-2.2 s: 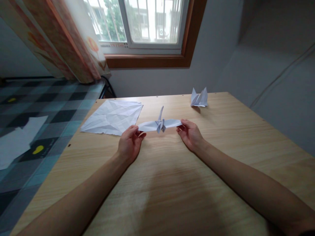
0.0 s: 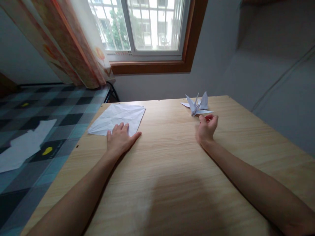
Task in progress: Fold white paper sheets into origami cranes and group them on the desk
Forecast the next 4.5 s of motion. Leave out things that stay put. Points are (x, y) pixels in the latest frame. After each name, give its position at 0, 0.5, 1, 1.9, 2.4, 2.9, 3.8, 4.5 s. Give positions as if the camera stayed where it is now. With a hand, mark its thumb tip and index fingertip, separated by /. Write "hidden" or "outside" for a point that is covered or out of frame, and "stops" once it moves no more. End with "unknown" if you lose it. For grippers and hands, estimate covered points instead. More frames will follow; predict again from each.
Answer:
creased white paper sheet: (120, 119) (121, 119) (154, 128) (174, 149) (176, 147) (176, 145) (175, 132) (165, 134)
left hand: (140, 132)/(131, 126) (131, 129)/(131, 134) (156, 139)/(162, 136) (166, 168)/(172, 153) (159, 164)/(161, 139) (158, 155)/(158, 138) (156, 148)/(154, 131) (145, 138)/(150, 132)
right hand: (200, 116)/(207, 118) (197, 117)/(202, 118) (196, 114)/(199, 117) (168, 147)/(162, 136) (179, 134)/(182, 122) (188, 120)/(190, 115) (185, 123)/(186, 122) (178, 145)/(172, 140)

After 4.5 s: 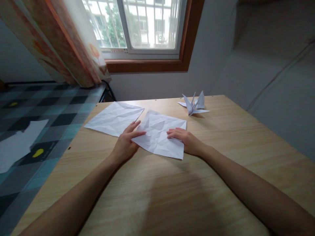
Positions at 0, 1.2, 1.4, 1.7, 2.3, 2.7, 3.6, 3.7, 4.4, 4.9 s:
creased white paper sheet: (161, 134) (166, 135) (166, 136) (167, 137) (166, 138) (160, 139) (157, 140) (156, 140) (152, 136) (150, 138)
left hand: (141, 139)/(146, 132) (149, 142)/(153, 131) (151, 147)/(158, 139) (153, 151)/(160, 140) (153, 151)/(157, 140) (148, 142)/(151, 133) (161, 155)/(158, 150) (163, 158)/(158, 151) (156, 145)/(152, 149) (152, 149)/(163, 140)
right hand: (175, 145)/(168, 140) (181, 137)/(187, 118) (178, 137)/(183, 116) (152, 149)/(150, 130) (178, 147)/(177, 127) (175, 154)/(174, 139) (176, 155)/(173, 151) (174, 152)/(173, 151) (175, 139)/(171, 134) (171, 149)/(166, 148)

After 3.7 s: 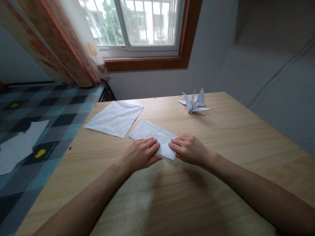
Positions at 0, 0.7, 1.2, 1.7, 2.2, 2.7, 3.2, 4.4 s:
creased white paper sheet: (156, 139) (152, 136) (150, 137) (151, 137) (155, 142) (165, 152) (167, 143) (161, 138)
left hand: (163, 157)/(158, 150) (155, 144)/(152, 148) (152, 148)/(163, 139) (159, 153)/(161, 138) (156, 149)/(160, 143) (160, 158)/(158, 155) (156, 148)/(155, 148) (151, 141)/(151, 137)
right hand: (174, 150)/(173, 150) (175, 138)/(171, 133) (171, 147)/(166, 147) (179, 147)/(180, 151) (172, 163)/(174, 138) (176, 154)/(169, 152) (179, 144)/(175, 144) (174, 149)/(166, 148)

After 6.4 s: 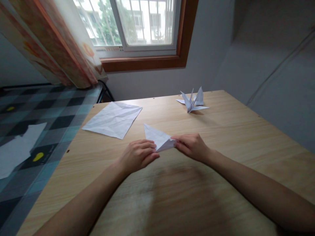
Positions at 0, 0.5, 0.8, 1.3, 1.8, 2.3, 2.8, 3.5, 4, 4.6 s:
creased white paper sheet: (158, 139) (160, 139) (160, 137) (163, 137) (160, 135) (163, 136) (161, 136) (164, 130) (164, 133) (165, 132)
left hand: (158, 156)/(156, 155) (155, 149)/(159, 147) (161, 159)/(163, 146) (162, 169)/(164, 146) (161, 168)/(163, 143) (160, 168)/(163, 143) (161, 164)/(164, 143) (150, 138)/(153, 145) (152, 137)/(153, 145) (158, 142)/(149, 124)
right hand: (176, 144)/(171, 140) (175, 138)/(168, 131) (161, 168)/(162, 127) (146, 148)/(148, 124) (160, 149)/(161, 129) (175, 148)/(171, 130) (174, 144)/(175, 145) (180, 128)/(178, 106) (163, 134)/(165, 136) (166, 130)/(170, 137)

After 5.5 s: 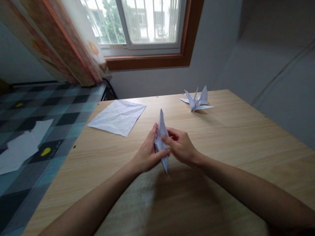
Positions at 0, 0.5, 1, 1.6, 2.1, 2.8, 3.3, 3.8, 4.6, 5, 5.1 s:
right hand: (162, 137)/(157, 133) (168, 141)/(163, 125) (170, 139)/(163, 123) (171, 135)/(164, 130) (172, 134)/(165, 127) (163, 143)/(156, 146) (175, 131)/(167, 130) (175, 134)/(169, 136) (156, 149)/(155, 127) (160, 147)/(161, 124) (162, 147)/(163, 123)

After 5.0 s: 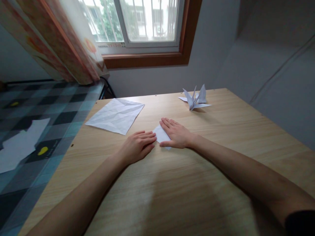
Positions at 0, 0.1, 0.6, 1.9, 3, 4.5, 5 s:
creased white paper sheet: (164, 134) (164, 134) (167, 134) (165, 139) stops
left hand: (153, 145)/(158, 141) (154, 145)/(158, 141) (153, 145)/(158, 140) (162, 153)/(161, 149) (155, 144)/(159, 143) (156, 151)/(162, 138) (158, 151)/(163, 139)
right hand: (158, 146)/(159, 122) (160, 145)/(161, 122) (173, 137)/(171, 122) (175, 148)/(178, 147) (168, 154)/(168, 153) (178, 138)/(169, 134) (171, 141)/(170, 142)

